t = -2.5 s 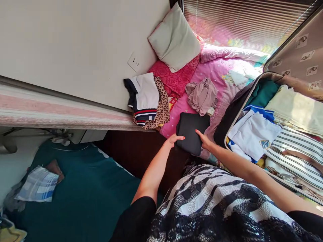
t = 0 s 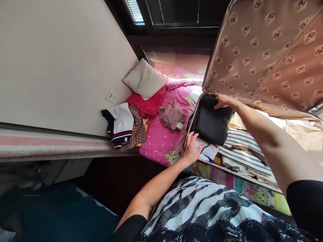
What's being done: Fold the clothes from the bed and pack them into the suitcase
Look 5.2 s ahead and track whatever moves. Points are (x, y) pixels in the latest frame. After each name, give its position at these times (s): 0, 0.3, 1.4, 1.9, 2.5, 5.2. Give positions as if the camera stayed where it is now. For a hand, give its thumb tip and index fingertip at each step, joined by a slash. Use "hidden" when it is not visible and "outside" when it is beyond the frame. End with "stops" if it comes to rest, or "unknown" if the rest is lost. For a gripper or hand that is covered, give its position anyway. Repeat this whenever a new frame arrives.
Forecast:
black folded garment: (212, 121) (223, 111) (210, 125) (210, 125) (209, 123) (208, 122)
left hand: (203, 146)/(199, 135) (211, 146)/(222, 142) (208, 115)/(202, 104) (220, 141)/(216, 125) (219, 142)/(217, 128) (204, 137)/(203, 135)
right hand: (213, 109)/(214, 102) (227, 102)/(227, 95) (204, 145)/(205, 149) (222, 100)/(219, 100) (208, 96)/(209, 96) unknown

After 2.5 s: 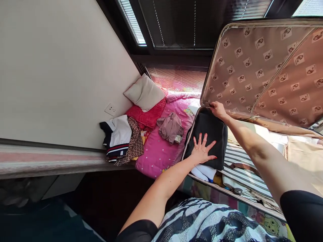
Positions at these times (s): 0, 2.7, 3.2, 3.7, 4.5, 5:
mauve garment: (171, 128) hidden (264, 193) (243, 144) stops
small pale floral cloth: (178, 138) (178, 138) (178, 138) (178, 138) (178, 138) (176, 130)
left hand: (219, 159)/(216, 142) (203, 153)/(202, 151) unknown

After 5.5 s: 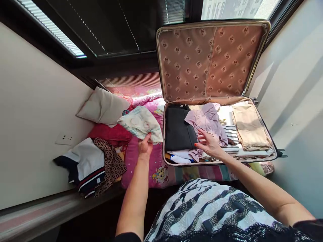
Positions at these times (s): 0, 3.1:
left hand: (158, 129)/(154, 125) (139, 158)/(132, 153)
right hand: (195, 143)/(195, 129) (188, 132)/(182, 121)

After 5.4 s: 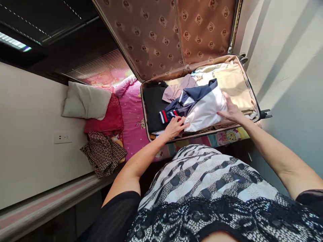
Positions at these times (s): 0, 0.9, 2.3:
left hand: (181, 127)/(189, 125) (185, 135)/(188, 135) (187, 128)/(192, 119)
right hand: (217, 111)/(221, 97) (201, 137)/(199, 140) unknown

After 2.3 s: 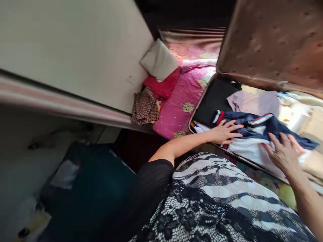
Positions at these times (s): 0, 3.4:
navy and white jacket: (262, 138) (244, 144)
brown patterned garment: (145, 106) (313, 118)
left hand: (227, 141)/(239, 136) (259, 121)/(271, 110)

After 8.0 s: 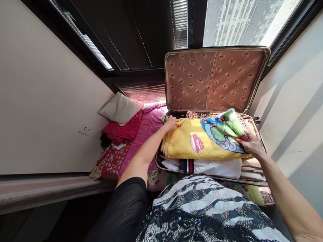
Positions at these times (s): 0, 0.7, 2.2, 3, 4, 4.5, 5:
yellow cartoon towel: (206, 137) (201, 133) (206, 135) stops
tan suitcase strap: hidden hidden (206, 175) (211, 153) (207, 145) stops
tan suitcase strap: hidden hidden hidden hidden (204, 113) (204, 115) (204, 122)
left hand: (178, 125)/(178, 123) (195, 137)/(194, 128) (189, 152)/(188, 142) (211, 133)/(212, 125) (208, 108)/(207, 110) (205, 113)/(206, 113) (206, 127)/(201, 126)

